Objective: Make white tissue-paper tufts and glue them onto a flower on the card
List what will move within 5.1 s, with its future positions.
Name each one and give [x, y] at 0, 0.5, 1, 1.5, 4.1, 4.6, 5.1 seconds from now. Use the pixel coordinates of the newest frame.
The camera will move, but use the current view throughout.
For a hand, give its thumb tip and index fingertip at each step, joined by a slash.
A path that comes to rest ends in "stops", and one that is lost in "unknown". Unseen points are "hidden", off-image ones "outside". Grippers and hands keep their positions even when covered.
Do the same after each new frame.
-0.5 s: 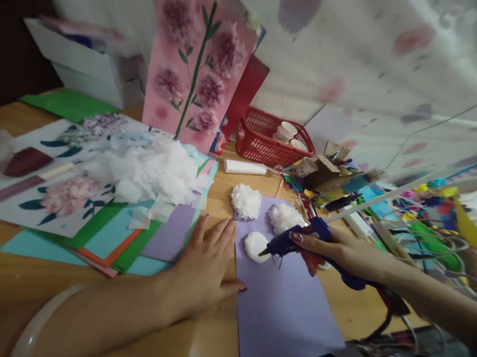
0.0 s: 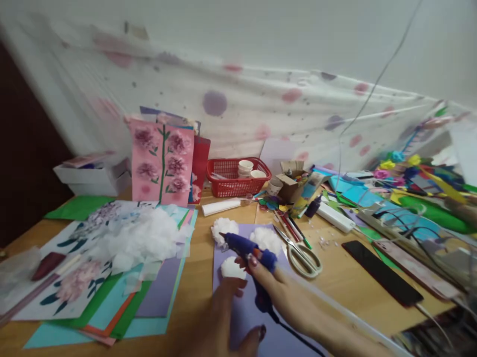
blue hot glue gun: [250, 252] [223, 266] [223, 249] [227, 250] [233, 275] [241, 295] [239, 281]
wooden craft stick: [256, 213] [256, 213] [253, 214] [251, 216] hidden [344, 319] [345, 337]
left hand: [247, 321]/[247, 294] [253, 301]/[243, 296] [225, 276]/[235, 281] [242, 282]/[244, 279] [246, 303]/[242, 308] [253, 322]/[253, 326] [254, 309]/[252, 311]
right hand: [241, 259]/[235, 270] [267, 216]/[268, 222] [252, 222]/[254, 219] [251, 227]/[250, 222] unknown

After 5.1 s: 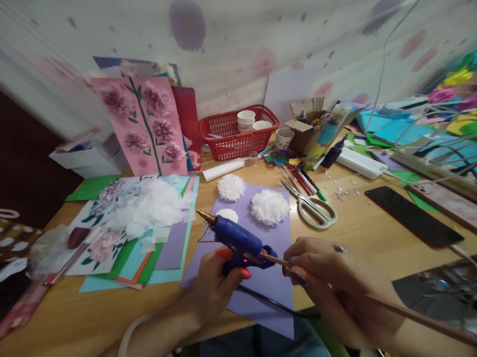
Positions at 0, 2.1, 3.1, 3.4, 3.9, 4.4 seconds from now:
blue hot glue gun: [239, 240] [231, 245] [240, 253] [247, 251] [243, 247] [239, 249]
wooden craft stick: [358, 296] hidden [324, 253] [380, 279] [376, 297] [322, 292]
left hand: [253, 265]/[256, 263] [248, 259]/[242, 270] [248, 272]/[247, 280] [243, 275]/[261, 282] [249, 276]/[250, 279] [252, 274]/[248, 279]

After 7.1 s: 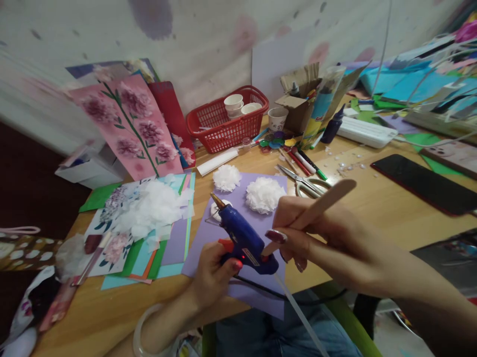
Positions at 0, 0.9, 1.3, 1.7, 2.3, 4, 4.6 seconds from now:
wooden craft stick: [304, 219] [281, 219] [269, 236] [312, 219] [313, 225] hidden [299, 225]
left hand: [239, 262]/[236, 270] [230, 259]/[248, 269] [229, 257]/[250, 265] [232, 253]/[251, 261] [243, 264]/[250, 265] [246, 258]/[243, 263] [237, 259]/[249, 270]
right hand: [277, 235]/[283, 257] [276, 213]/[281, 219] [270, 219]/[276, 224] [307, 211]/[304, 221] [285, 237]/[288, 262] unknown

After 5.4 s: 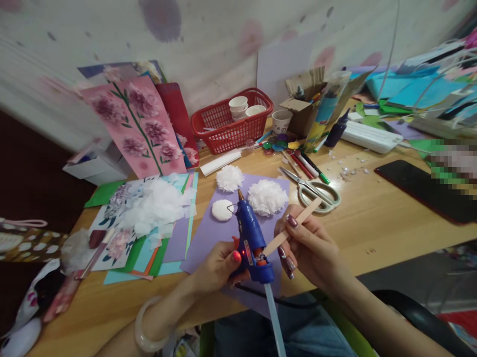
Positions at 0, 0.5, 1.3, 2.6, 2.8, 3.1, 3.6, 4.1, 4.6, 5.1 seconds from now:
blue hot glue gun: [252, 238] [248, 240] [251, 233] [250, 226] [244, 225] [245, 233] [241, 231] [249, 235] [249, 236] [253, 241]
wooden craft stick: [292, 227] [276, 241] [289, 262] [289, 231] [308, 238] [327, 248] [288, 271] [305, 211] [286, 216] [289, 227]
left hand: [237, 254]/[254, 268] [232, 258]/[252, 269] [242, 252]/[254, 262] [239, 248]/[251, 259] [235, 253]/[251, 256] [243, 259]/[252, 264] [245, 253]/[244, 262] [246, 256]/[245, 263] [236, 255]/[251, 268] [236, 259]/[253, 276]
right hand: [289, 219]/[292, 232] [277, 223]/[280, 236] [280, 248]/[265, 255] [291, 230]/[273, 241] [362, 199]/[290, 238] [332, 248]/[279, 256] [287, 282]/[270, 275] [277, 201]/[276, 239] [274, 193]/[272, 234] [286, 200]/[278, 241]

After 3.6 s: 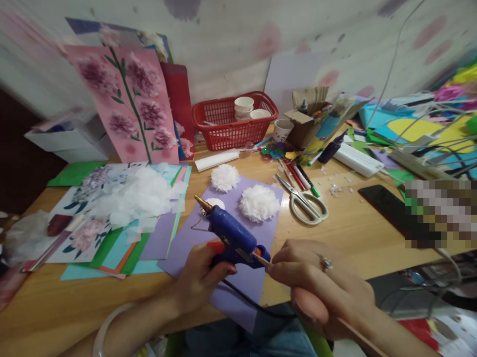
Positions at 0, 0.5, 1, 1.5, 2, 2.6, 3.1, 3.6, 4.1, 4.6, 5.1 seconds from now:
blue hot glue gun: [235, 235] [242, 239] [243, 241] [247, 247] [246, 254] [244, 243] [250, 246] [253, 252] [249, 253] [246, 237] [242, 231]
wooden craft stick: [294, 288] [316, 222] [299, 225] [299, 237] [295, 259] hidden [314, 242] [288, 251] [290, 260] [300, 265] hidden
left hand: [239, 260]/[233, 267] [239, 263]/[233, 268] [231, 261]/[240, 275] [230, 265]/[241, 283] [222, 262]/[239, 288] [228, 270]/[243, 276] [233, 267]/[243, 278] [232, 263]/[239, 289] [228, 276]/[244, 288] [230, 264]/[243, 268] [240, 261]/[242, 263]
right hand: [300, 303]/[270, 288] [282, 210]/[274, 248] [279, 200]/[270, 242] [289, 209]/[276, 251] [308, 231]/[275, 275] [350, 265]/[291, 282] [291, 217]/[275, 259] [308, 218]/[280, 265] [299, 224]/[278, 267] [326, 215]/[302, 261] [263, 269]/[264, 256]

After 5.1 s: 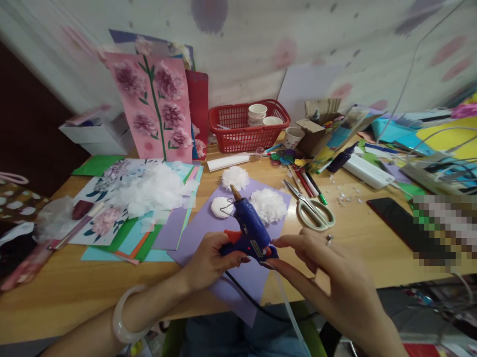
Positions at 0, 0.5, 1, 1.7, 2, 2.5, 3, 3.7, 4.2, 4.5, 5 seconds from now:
blue hot glue gun: [253, 228] [255, 228] [257, 229] [257, 229] [241, 224] [242, 222] [242, 220] [266, 238] [321, 235] [282, 209] [260, 201]
wooden craft stick: hidden hidden hidden [354, 262] [375, 238] [390, 202] [368, 209] [347, 215] stops
purple card with white tissue flowers: [233, 234] [233, 234] [233, 234] [233, 234] [233, 234] [233, 234] [233, 234] [233, 234] [234, 243] [232, 243] [257, 243]
left hand: [251, 254]/[250, 259] [253, 254]/[252, 250] [253, 255]/[253, 255] [250, 251]/[250, 253] [238, 246]/[240, 253] [239, 246]/[236, 257] [241, 239]/[236, 251] [273, 291]/[284, 275] [227, 234]/[219, 206] [227, 237]/[212, 208] [233, 271]/[232, 243]
right hand: [273, 263]/[275, 251] [274, 254]/[271, 254] [278, 247]/[279, 256] [306, 242]/[305, 249] [326, 229]/[329, 231] [348, 200]/[345, 205] unknown

